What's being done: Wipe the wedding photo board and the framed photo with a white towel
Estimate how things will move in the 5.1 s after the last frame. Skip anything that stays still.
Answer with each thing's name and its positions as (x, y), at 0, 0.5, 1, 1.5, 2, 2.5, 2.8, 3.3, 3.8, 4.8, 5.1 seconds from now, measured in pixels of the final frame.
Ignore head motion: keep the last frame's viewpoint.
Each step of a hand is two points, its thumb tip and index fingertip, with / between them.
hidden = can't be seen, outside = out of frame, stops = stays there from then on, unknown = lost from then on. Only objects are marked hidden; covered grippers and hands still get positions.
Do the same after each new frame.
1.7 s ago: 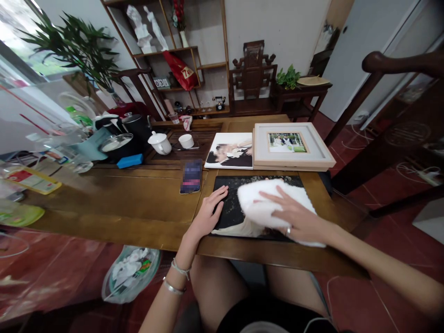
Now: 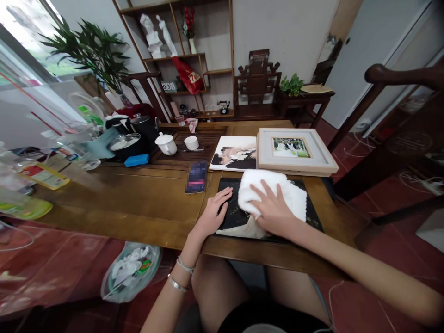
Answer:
white towel: (271, 196) (269, 203) (261, 228) (265, 194) (264, 189) (290, 202) (260, 215) (287, 200) (295, 202) (309, 208) (267, 222)
right hand: (255, 215)/(246, 204) (257, 224)/(246, 213) (250, 264)/(238, 250) (246, 194)/(242, 187) (250, 192)/(246, 185) (278, 219)/(268, 213) (256, 245)/(241, 236) (271, 217)/(261, 206) (285, 219)/(272, 210) (297, 224)/(285, 215) (253, 251)/(242, 240)

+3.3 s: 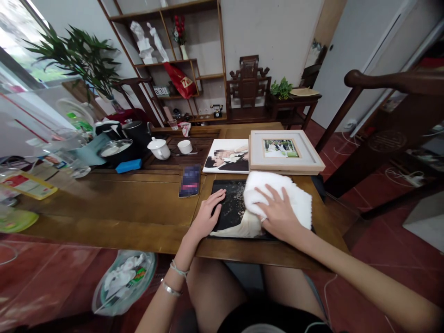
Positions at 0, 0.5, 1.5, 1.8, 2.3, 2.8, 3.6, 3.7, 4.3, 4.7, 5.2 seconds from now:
white towel: (277, 199) (284, 201) (298, 206) (259, 222) (294, 198) (240, 186) (297, 199) (287, 216) (279, 205) (274, 199) (267, 231)
right hand: (262, 216)/(252, 206) (276, 218)/(263, 210) (286, 222)/(276, 213) (245, 251)/(235, 240) (284, 208)/(278, 203) (220, 185)/(218, 178) (284, 210)/(277, 205) (280, 235)/(269, 229) (277, 225)/(262, 219) (271, 215)/(261, 210) (281, 262)/(262, 260)

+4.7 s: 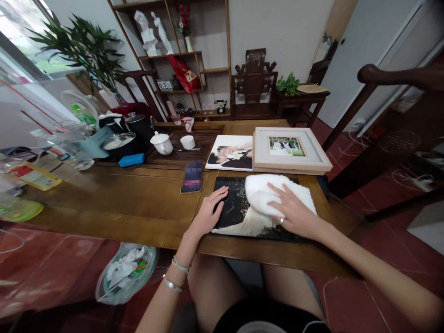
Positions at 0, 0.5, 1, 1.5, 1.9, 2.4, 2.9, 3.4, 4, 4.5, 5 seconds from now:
white towel: (279, 198) (270, 230) (278, 197) (276, 191) (265, 221) (276, 188) (264, 209) (260, 214) (268, 191) (258, 218) (239, 187)
right hand: (275, 215)/(265, 209) (284, 262)/(264, 260) (273, 216)/(264, 210) (270, 206)/(263, 201) (268, 250)/(251, 245) (271, 202)/(259, 196) (259, 233)/(244, 226) (248, 244)/(237, 232) (252, 206)/(244, 195) (243, 238)/(234, 228) (220, 184)/(218, 180)

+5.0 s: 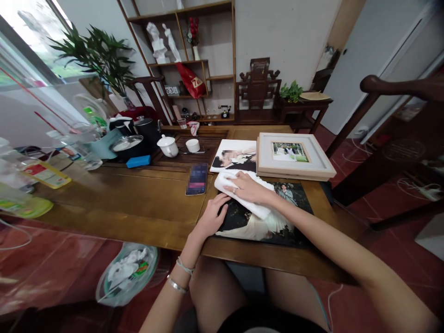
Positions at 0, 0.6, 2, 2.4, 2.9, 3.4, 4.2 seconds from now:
white towel: (244, 191) (286, 199) (296, 205) (279, 222) (293, 191) (267, 231) (264, 228)
right hand: (225, 186)/(223, 182) (266, 200)/(261, 195) (287, 218)/(278, 213) (274, 249)/(261, 243) (280, 198)/(275, 192) (269, 263)/(255, 257) (266, 259)/(249, 250)

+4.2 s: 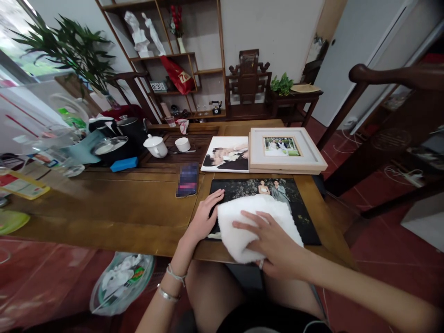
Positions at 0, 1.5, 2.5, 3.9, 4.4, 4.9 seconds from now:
white towel: (257, 228) (238, 236) (427, 211) hidden (291, 213) (288, 214)
large dark wedding photo board: (260, 210) (260, 210) (309, 161) (256, 216) (256, 209) (256, 208)
left hand: (220, 206)/(228, 196) (193, 196)/(193, 185) (245, 217)/(236, 202) (216, 199)/(216, 197) (221, 193)/(219, 192) (223, 207)/(211, 192)
right hand: (260, 260)/(243, 252) (232, 268)/(229, 267) (323, 202)/(345, 174) unknown

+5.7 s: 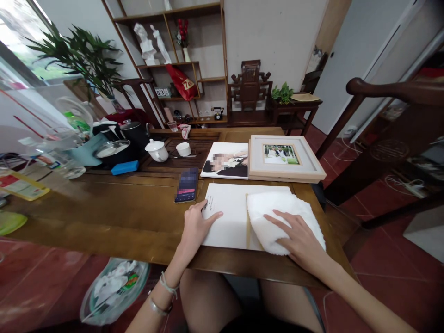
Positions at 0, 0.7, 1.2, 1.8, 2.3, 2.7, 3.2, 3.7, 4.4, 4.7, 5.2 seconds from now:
white towel: (284, 222) (285, 223) (284, 206) (293, 240) (293, 235) (283, 205) (288, 234) (275, 248) (248, 233) (241, 210) (241, 203)
left hand: (221, 212)/(209, 200) (220, 208)/(223, 197) (218, 207)/(222, 195) (218, 207)/(222, 196) (217, 207)/(221, 196) (217, 207)/(223, 196) (217, 206)/(222, 196) (217, 206)/(222, 196) (215, 207)/(222, 197) stops
right hand: (282, 236)/(277, 245) (284, 237)/(277, 244) (291, 220)/(278, 216) (302, 267)/(285, 262) (297, 262)/(279, 256) (283, 226)/(273, 222) (297, 264)/(279, 260) (272, 277)/(261, 273) (232, 262)/(222, 250) (229, 236)/(223, 227) (227, 200)/(223, 196)

